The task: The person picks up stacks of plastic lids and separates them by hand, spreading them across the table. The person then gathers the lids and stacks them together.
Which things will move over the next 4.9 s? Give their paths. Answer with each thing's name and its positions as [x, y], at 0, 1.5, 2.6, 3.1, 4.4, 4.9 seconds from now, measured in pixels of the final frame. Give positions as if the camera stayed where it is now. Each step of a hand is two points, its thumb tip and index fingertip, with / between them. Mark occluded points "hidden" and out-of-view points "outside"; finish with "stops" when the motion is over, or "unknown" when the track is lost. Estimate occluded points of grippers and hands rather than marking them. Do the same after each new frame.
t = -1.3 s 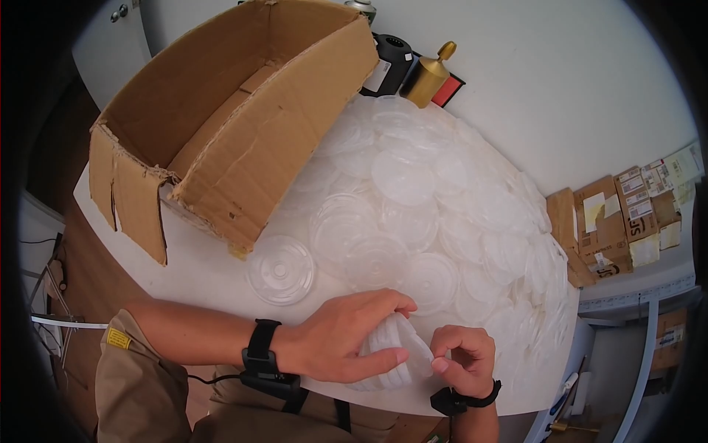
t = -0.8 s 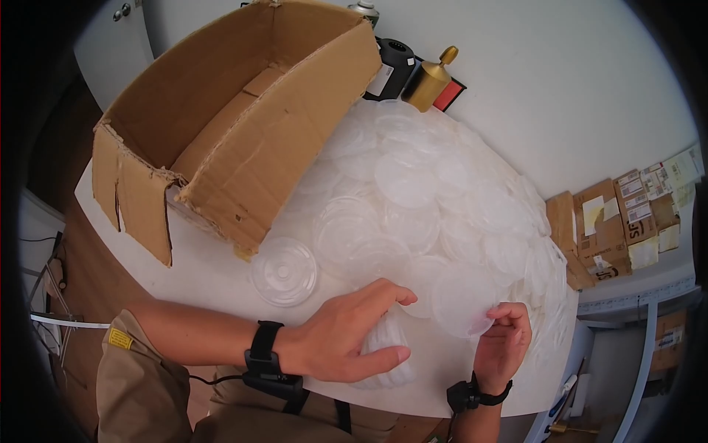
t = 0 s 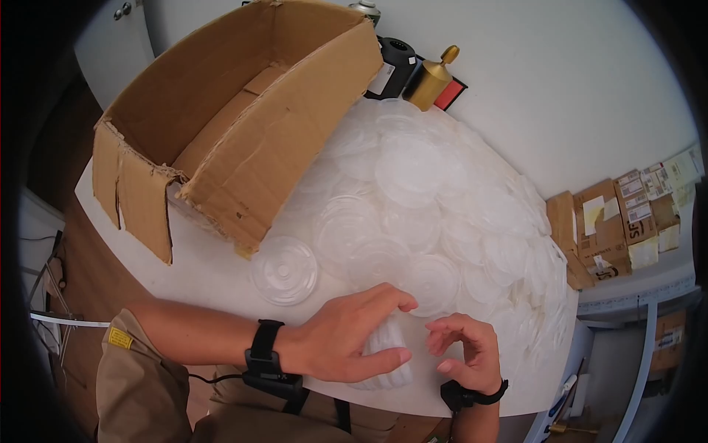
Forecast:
translucent plastic lid: hidden hidden hidden [402, 353] [456, 307] [466, 309]
left hand: [398, 353]/[413, 307] [400, 357]/[409, 321] [389, 360]/[412, 319] [387, 359]/[411, 322] [385, 358]/[412, 317] [385, 359]/[407, 325]
right hand: [436, 361]/[436, 319] [407, 378]/[415, 373] [405, 378]/[413, 376] [405, 378]/[413, 377] [468, 324]/[472, 319] [491, 322]/[492, 317]

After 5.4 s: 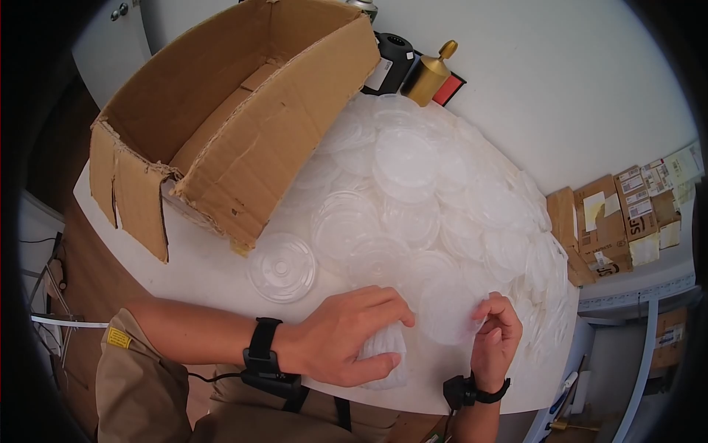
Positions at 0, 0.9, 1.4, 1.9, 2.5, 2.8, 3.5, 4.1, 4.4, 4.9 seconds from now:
translucent plastic lid: hidden [407, 349] [428, 332] [433, 321] [432, 341] [430, 353] [435, 352] [449, 356] [449, 221] [431, 198]
left hand: [383, 359]/[405, 324] [391, 356]/[409, 319] [392, 353]/[410, 313] [394, 351]/[415, 289] [392, 353]/[411, 306] stops
right hand: [486, 329]/[470, 320] [410, 377]/[418, 370] [447, 344]/[447, 340] [476, 327]/[473, 315] [460, 321]/[454, 322] [451, 331]/[450, 327] [452, 336]/[448, 337] [465, 331]/[461, 333] [491, 349]/[497, 277] [401, 374]/[411, 363]

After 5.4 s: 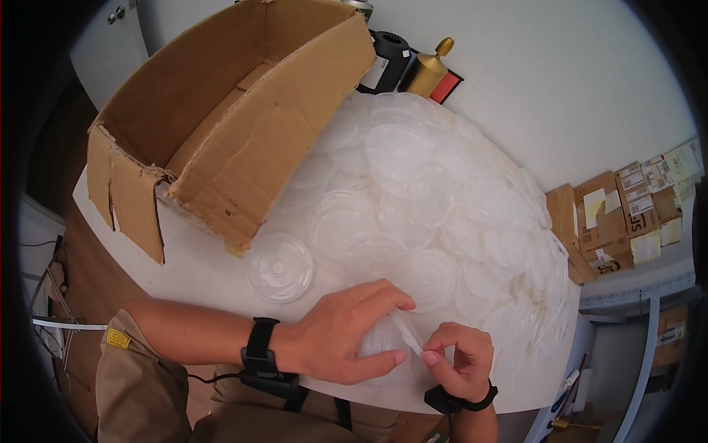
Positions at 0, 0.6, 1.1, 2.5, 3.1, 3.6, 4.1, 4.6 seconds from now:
translucent plastic lid: [408, 333] [431, 308] [451, 307] hidden hidden hidden hidden hidden
left hand: [394, 353]/[410, 306] [383, 348]/[410, 281] [378, 358]/[401, 336] [379, 346]/[395, 326] [373, 344]/[394, 325] [373, 344]/[394, 325] [372, 345]/[394, 326] [376, 340]/[397, 315]
right hand: [422, 357]/[428, 357] [453, 330]/[454, 328] [478, 331]/[480, 310] [416, 356]/[430, 309] [410, 374]/[421, 324] [428, 359]/[433, 342] [450, 353]/[448, 348] [407, 360]/[409, 315]

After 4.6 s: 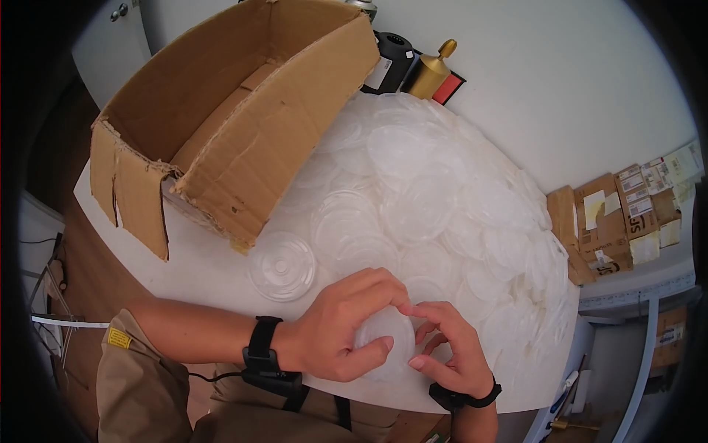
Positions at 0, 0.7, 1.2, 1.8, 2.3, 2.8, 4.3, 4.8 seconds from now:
stack of translucent plastic lids: [385, 341] [404, 350] [405, 325] [399, 322] [394, 320] [394, 321] [404, 341] [396, 342]
translucent plastic lid: hidden hidden [428, 329] [431, 318] [477, 296] [449, 336] hidden hidden
left hand: [380, 338]/[401, 313] [398, 401]/[436, 288] [403, 364]/[421, 281] [399, 362]/[418, 274] [398, 359]/[414, 264] [400, 365]/[410, 268] [399, 382]/[423, 298] [399, 376]/[424, 304]
right hand: [410, 358]/[412, 313] [433, 342]/[409, 309] [422, 365]/[429, 350] [458, 331]/[457, 325] [490, 315]/[497, 305] [473, 321]/[469, 329] [423, 370]/[424, 365] [415, 374]/[416, 371]

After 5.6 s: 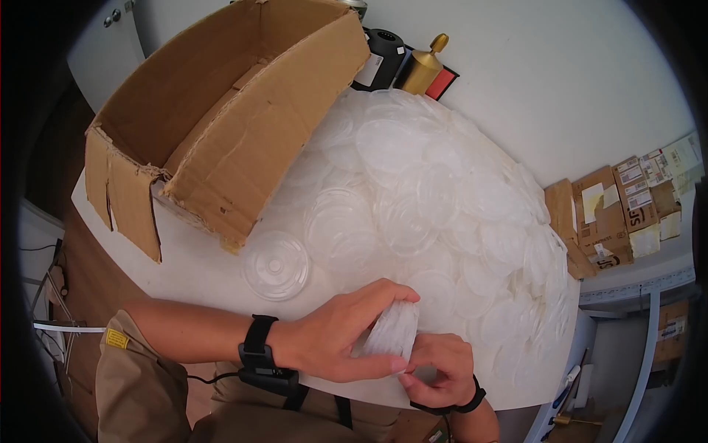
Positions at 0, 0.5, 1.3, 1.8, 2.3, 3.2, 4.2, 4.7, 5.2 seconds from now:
stack of translucent plastic lids: [392, 334] [391, 335] [388, 338] [386, 346] [384, 337] [376, 324] [378, 316] stops
translucent plastic lid: hidden hidden hidden hidden [409, 339] [486, 245] hidden hidden hidden
translucent plastic lid: hidden hidden hidden hidden hidden hidden [418, 320] [554, 241] [547, 276]
left hand: [395, 362]/[415, 298] [394, 361]/[415, 300] [386, 362]/[418, 303] [389, 371]/[422, 312] [388, 364]/[418, 301] [404, 358]/[408, 290] stops

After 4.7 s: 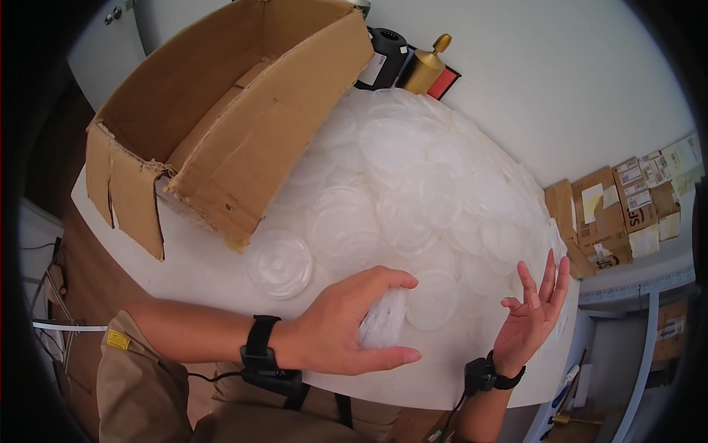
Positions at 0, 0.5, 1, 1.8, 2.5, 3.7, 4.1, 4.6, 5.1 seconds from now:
stack of translucent plastic lids: [383, 320] [386, 318] [385, 317] [386, 323] [381, 316] [383, 320] [393, 321] [394, 317] [400, 318]
translucent plastic lid: [556, 240] [549, 274] [549, 274] [549, 274] [549, 274] [549, 274] [549, 274] [549, 274] hidden
translucent plastic lid: hidden hidden hidden hidden hidden hidden [406, 332] [437, 302] [570, 240]
right hand: [538, 290]/[567, 258] [398, 362]/[404, 345] [437, 339]/[439, 335] [530, 280]/[553, 250] [413, 352]/[421, 344] [382, 370]/[398, 350] [407, 354]/[413, 351] [466, 313]/[461, 312] [565, 282]/[581, 259]

